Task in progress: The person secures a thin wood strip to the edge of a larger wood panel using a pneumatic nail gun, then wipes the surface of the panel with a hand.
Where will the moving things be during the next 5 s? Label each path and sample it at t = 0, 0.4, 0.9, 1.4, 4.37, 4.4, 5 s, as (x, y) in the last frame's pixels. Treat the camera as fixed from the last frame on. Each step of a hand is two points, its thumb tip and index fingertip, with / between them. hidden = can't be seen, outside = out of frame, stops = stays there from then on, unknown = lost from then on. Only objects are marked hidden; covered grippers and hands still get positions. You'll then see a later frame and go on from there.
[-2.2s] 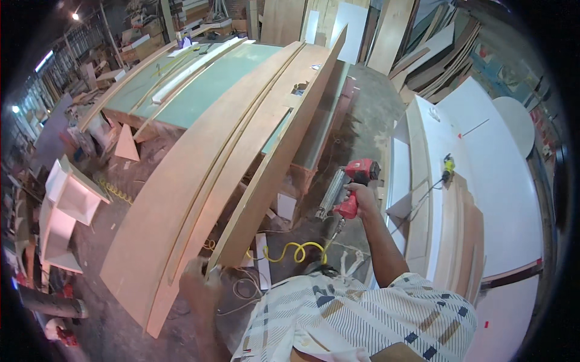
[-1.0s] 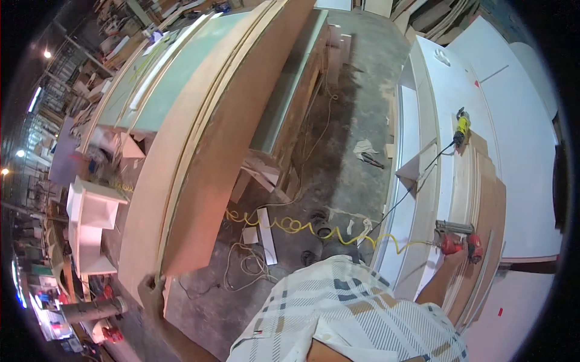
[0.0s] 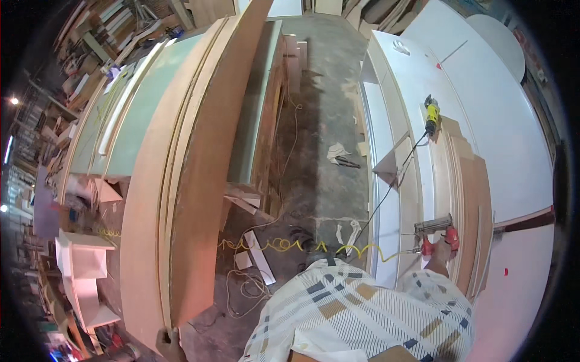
long plywood panel with edge strip: (207, 154) (215, 160) (218, 141) (210, 171) (216, 229) (213, 230) (219, 198)
left hand: (175, 324)/(173, 326) (180, 324)/(177, 323) (179, 336)/(174, 334) (181, 340)/(174, 338) (230, 337)/(219, 337) (230, 338)/(220, 338) (223, 343)/(214, 344)
right hand: (441, 240)/(440, 245) (425, 205)/(430, 203) (233, 86)/(233, 71) (215, 118)/(213, 97) (265, 186)/(244, 188) (260, 203)/(238, 205) (252, 116)/(265, 118)

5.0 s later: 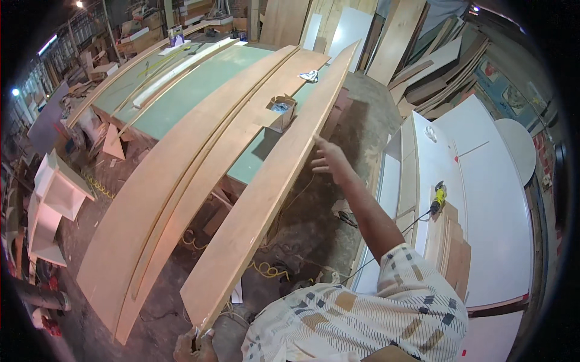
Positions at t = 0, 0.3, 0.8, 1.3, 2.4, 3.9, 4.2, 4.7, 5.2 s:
long plywood panel with edge strip: (270, 186) (258, 206) (226, 254) (196, 276) (225, 218) (256, 202) (248, 229) (236, 237) (254, 220)
left hand: (206, 332)/(194, 330) (197, 345)/(188, 343) outside outside (159, 347)/(154, 342) outside outside (180, 337)/(184, 335) (184, 348)/(190, 343)
right hand: (313, 137)/(315, 144) (296, 156)/(298, 160) (228, 231)/(244, 226) (175, 277)/(197, 257) (278, 187)/(264, 175) (295, 143)/(297, 151) (300, 169)/(299, 170) (271, 227)/(268, 227) (290, 236)/(291, 238)

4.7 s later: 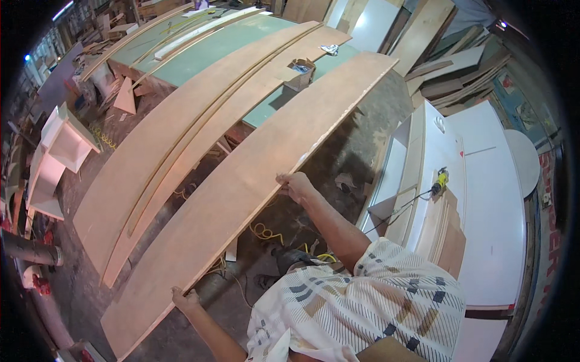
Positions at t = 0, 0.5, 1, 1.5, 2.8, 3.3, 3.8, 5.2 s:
long plywood panel with edge strip: (243, 181) (262, 170) (283, 154) (299, 136) (254, 194) (263, 183) (303, 138) (302, 148)
left hand: (170, 284)/(174, 284) (171, 298)/(178, 294) (181, 307)/(175, 308) (185, 305)/(174, 307) (181, 308)/(189, 304) (177, 311)/(187, 308) (206, 273)/(192, 280) (209, 275)/(197, 285)
right hand: (278, 172)/(275, 173) (296, 186)/(296, 188) (330, 174)/(316, 158) (368, 115)/(358, 99) (305, 221)/(289, 203) (325, 187)/(313, 169) (355, 146)/(344, 126) (356, 138)/(351, 122)

